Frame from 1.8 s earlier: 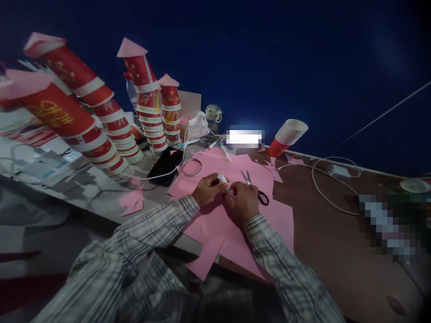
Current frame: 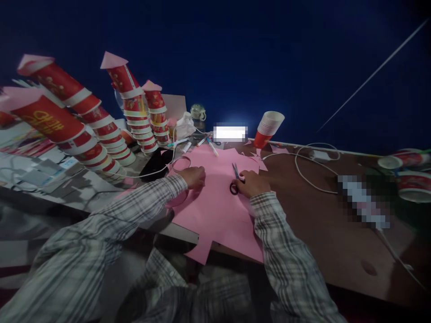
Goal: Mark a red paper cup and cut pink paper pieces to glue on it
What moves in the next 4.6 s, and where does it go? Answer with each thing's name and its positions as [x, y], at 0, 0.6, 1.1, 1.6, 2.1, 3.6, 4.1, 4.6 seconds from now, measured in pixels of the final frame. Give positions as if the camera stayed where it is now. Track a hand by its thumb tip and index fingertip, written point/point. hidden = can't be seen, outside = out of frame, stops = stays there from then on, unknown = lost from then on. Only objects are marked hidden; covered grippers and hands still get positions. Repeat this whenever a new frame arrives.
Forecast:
pink paper sheet with curved cutouts: [215, 203] [211, 198] [202, 177] [206, 171] [215, 182] [209, 182] stops
metal ring: [181, 165] [181, 165] [181, 165] [181, 165] [181, 165] [186, 162] [202, 183] [203, 183]
black-handled scissors: [237, 179] [242, 177] [232, 171] stops
left hand: [203, 185]/[202, 174] [194, 175]/[193, 170] [197, 145]/[189, 141] [191, 169]/[187, 164] [206, 204]/[210, 197] [186, 172]/[188, 174] [200, 194]/[202, 178] [202, 196]/[205, 173]
right hand: [234, 180]/[240, 176] [245, 179]/[246, 176] [223, 173]/[217, 180] [229, 176]/[229, 171] [234, 180]/[227, 180] [210, 193]/[212, 178] [214, 194]/[221, 171] [216, 197]/[223, 174]

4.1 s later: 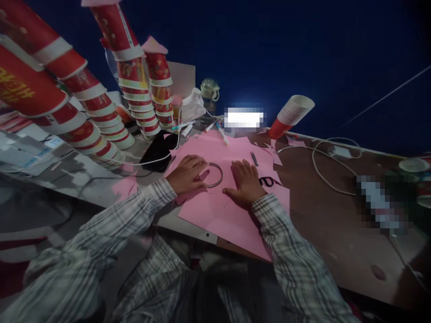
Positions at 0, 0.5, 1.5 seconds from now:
left hand: [208, 187]/[210, 169] [210, 189]/[214, 164] [194, 159]/[199, 154]

